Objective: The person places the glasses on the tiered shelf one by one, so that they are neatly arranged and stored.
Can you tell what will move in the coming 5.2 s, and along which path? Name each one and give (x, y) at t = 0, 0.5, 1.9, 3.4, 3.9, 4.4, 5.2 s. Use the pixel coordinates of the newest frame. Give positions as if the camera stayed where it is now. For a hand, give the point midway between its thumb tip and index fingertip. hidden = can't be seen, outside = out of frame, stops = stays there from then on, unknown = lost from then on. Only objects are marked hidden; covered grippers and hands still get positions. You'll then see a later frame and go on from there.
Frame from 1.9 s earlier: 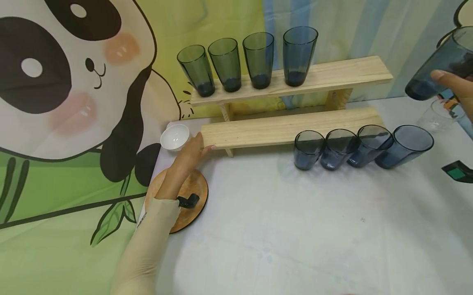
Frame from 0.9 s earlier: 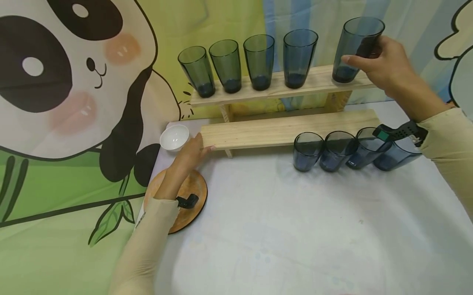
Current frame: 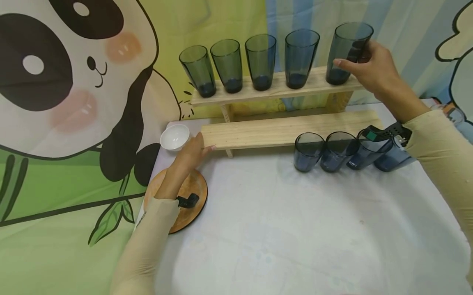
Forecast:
blue-gray glass: (395, 157) (395, 157) (402, 150) hidden (283, 107) (221, 125) (206, 121)
right hand: (343, 53) (377, 71) (401, 151) unknown

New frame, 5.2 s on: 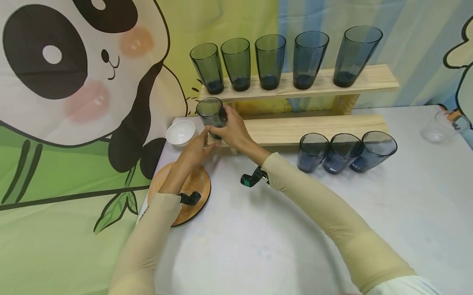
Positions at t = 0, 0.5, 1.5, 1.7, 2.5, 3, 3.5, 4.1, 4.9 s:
blue-gray glass: (373, 152) (373, 152) (373, 152) (373, 152) (373, 151) (375, 152) (399, 134) (348, 101) (250, 113)
right hand: (212, 114) (237, 124) (396, 129) (387, 141) (370, 153) (373, 154) (398, 135) (343, 103) (248, 110)

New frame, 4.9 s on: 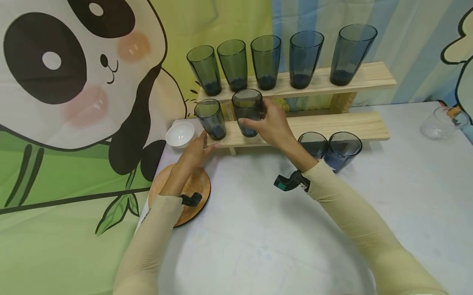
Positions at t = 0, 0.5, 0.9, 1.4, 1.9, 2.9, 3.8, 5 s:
blue-gray glass: (248, 113) (239, 116) stops
blue-gray glass: (342, 151) (342, 151) (342, 151) (342, 151) (342, 151) (342, 152) (356, 136) (272, 114)
right hand: (245, 110) (235, 112) (235, 113) (247, 116) (331, 118) (340, 152) (354, 137) (272, 112)

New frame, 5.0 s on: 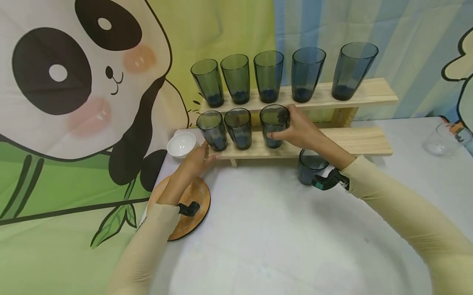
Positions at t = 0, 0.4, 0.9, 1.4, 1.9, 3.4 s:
right hand: (274, 124) (269, 121) (288, 131) (318, 157) (311, 165) (319, 167)

